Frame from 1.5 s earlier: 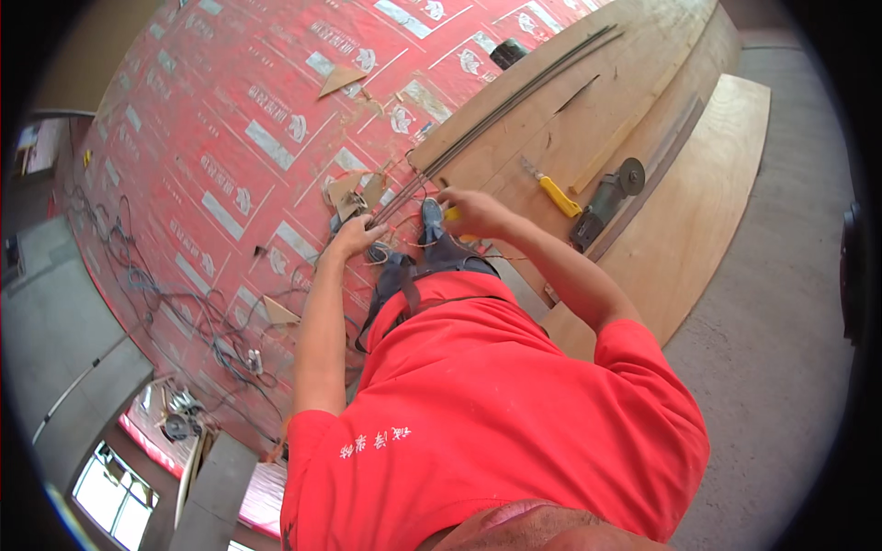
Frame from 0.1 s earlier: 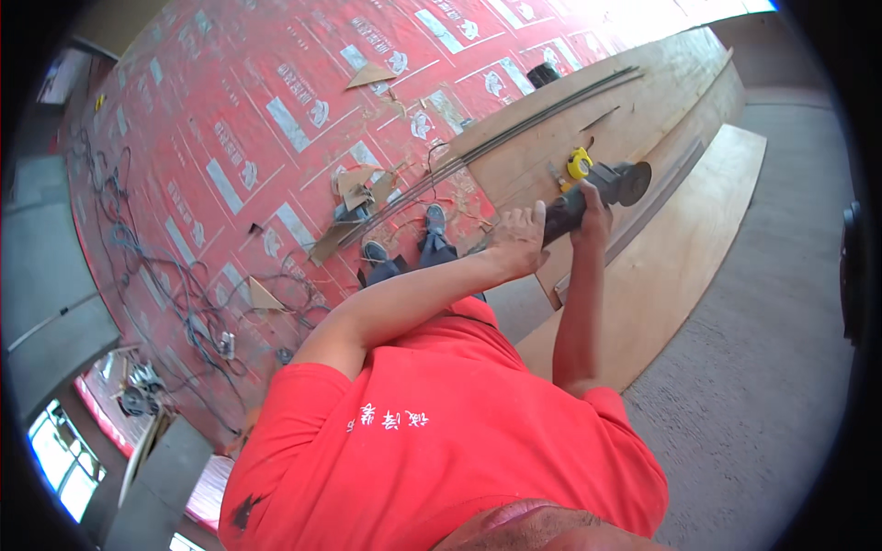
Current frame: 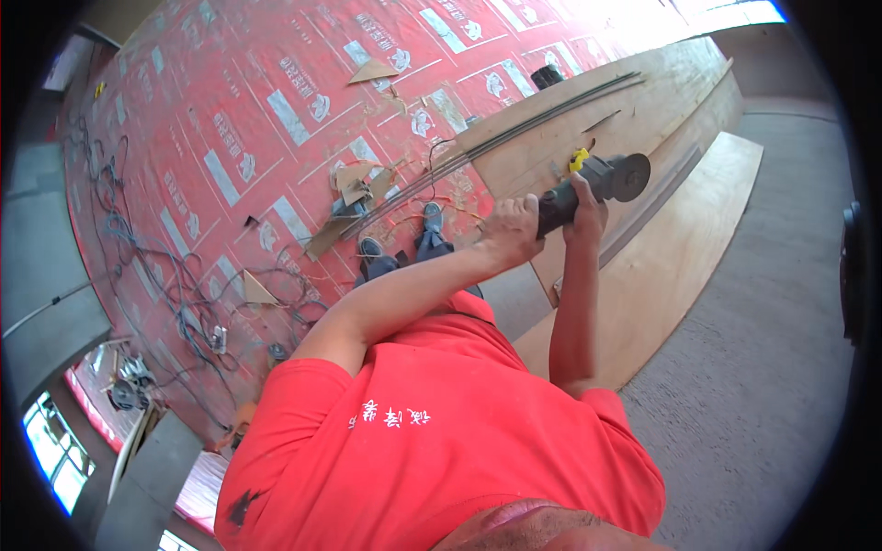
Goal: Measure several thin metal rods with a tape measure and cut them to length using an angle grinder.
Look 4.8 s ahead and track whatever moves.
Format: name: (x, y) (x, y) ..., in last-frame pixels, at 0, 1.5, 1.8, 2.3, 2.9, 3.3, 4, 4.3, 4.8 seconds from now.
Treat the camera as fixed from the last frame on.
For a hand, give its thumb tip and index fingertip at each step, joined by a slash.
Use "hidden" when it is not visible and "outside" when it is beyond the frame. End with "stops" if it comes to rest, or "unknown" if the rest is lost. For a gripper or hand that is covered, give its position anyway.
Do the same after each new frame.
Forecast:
dark angle grinder: (582, 194) (545, 139) (552, 151) (517, 173) (514, 171) (513, 170) (523, 181) stops
bundle of long thin metal rods: (482, 147) (482, 147) (483, 147) (471, 156) stops
left hand: (544, 239)/(532, 201) (474, 202)/(474, 189) (433, 189)/(422, 171) (434, 182)/(424, 182) (437, 180)/(431, 184) stops
right hand: (579, 179)/(583, 177) (549, 127)/(539, 127) (541, 158)/(542, 152) (510, 185)/(515, 172) (508, 183)/(514, 171) (505, 182)/(510, 170) (516, 191)/(521, 182) (510, 184)/(513, 175) (516, 186)/(522, 177)

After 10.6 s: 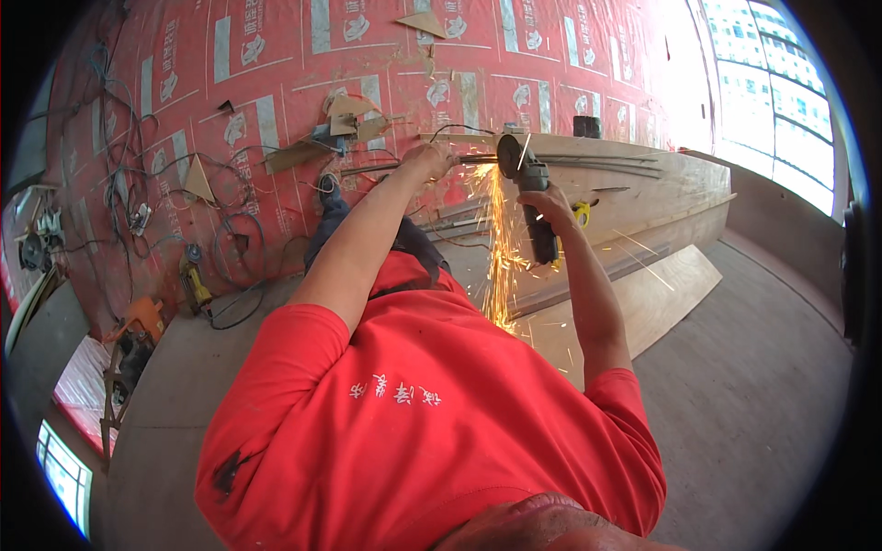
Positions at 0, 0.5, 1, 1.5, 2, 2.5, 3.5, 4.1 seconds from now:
dark angle grinder: (531, 190) (531, 191) (530, 189) (532, 200) (529, 192) (531, 194) (559, 215) (584, 304)
bundle of long thin metal rods: (492, 158) (492, 158) (492, 159) (493, 158) (492, 159) (492, 159) (528, 153) (528, 153)
short thin metal rod pieces: hidden hidden hidden hidden hidden hidden (403, 143) (563, 213)
left hand: (457, 162)/(446, 162) (457, 160)/(446, 161) (457, 161)/(446, 163) (457, 162)/(445, 162) (457, 163)/(445, 162) (457, 162)/(445, 165) (406, 150)/(400, 148) (558, 221)/(556, 215)
right hand: (522, 199)/(526, 192) (522, 198)/(527, 192) (521, 200)/(526, 193) (522, 209)/(528, 202) (521, 199)/(527, 191) (522, 202)/(527, 195) (553, 216)/(549, 217) (590, 300)/(578, 293)

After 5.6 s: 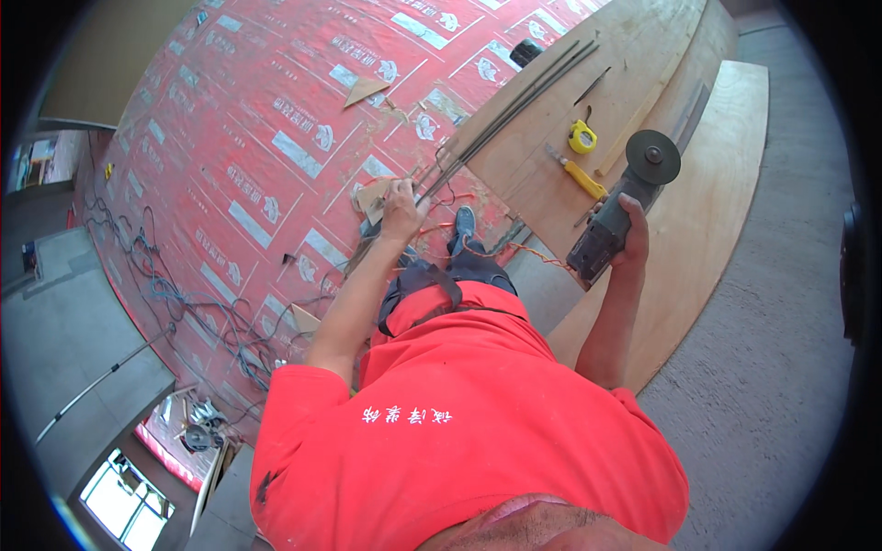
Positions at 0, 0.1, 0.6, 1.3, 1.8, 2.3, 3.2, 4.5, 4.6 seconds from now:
dark angle grinder: (623, 207) (615, 210) (607, 220) (629, 225) (625, 213) (617, 209) (579, 186) (515, 156) (514, 156)
bundle of long thin metal rods: (503, 118) (503, 118) (503, 118) (487, 137) (488, 140) (491, 143) (484, 138) (472, 150) (471, 150)
short thin metal rod pieces: (419, 179) (396, 183) (363, 217) (575, 183) stops
left hand: (422, 199)/(412, 186) (399, 203)/(392, 190) (367, 250)/(366, 237) (437, 181)/(444, 181) (448, 181)/(456, 182) (451, 181)/(460, 185) (427, 194)/(431, 197) (419, 196)/(413, 200) (420, 196)/(413, 200)
right hand: (624, 198)/(611, 196) (615, 199)/(603, 196) (606, 211)/(593, 208) (628, 218)/(611, 220) (626, 207)/(610, 210) (615, 205)/(607, 200) (570, 185)/(573, 182) (509, 168)/(513, 153) (509, 169)/(513, 153)

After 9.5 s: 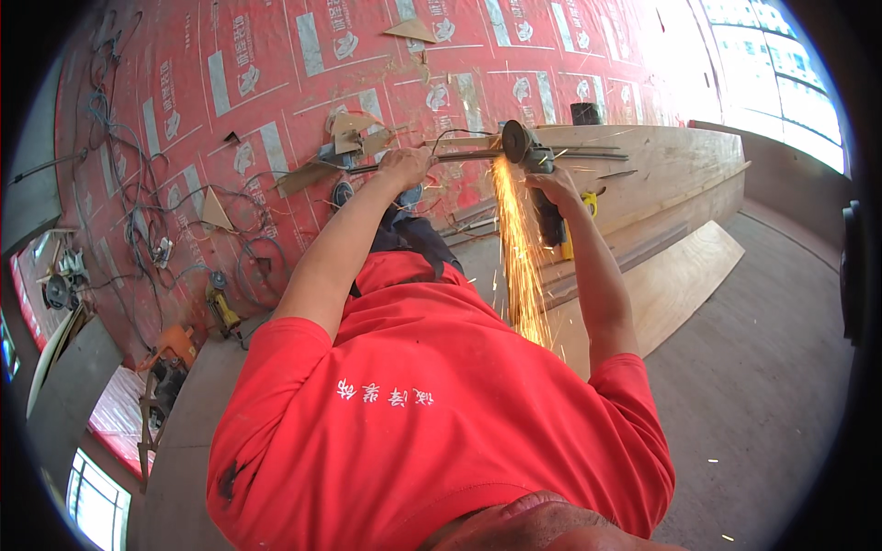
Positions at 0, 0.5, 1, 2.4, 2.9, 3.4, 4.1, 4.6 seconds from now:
right hand: (529, 180)/(534, 179) (532, 194)/(538, 195) stops

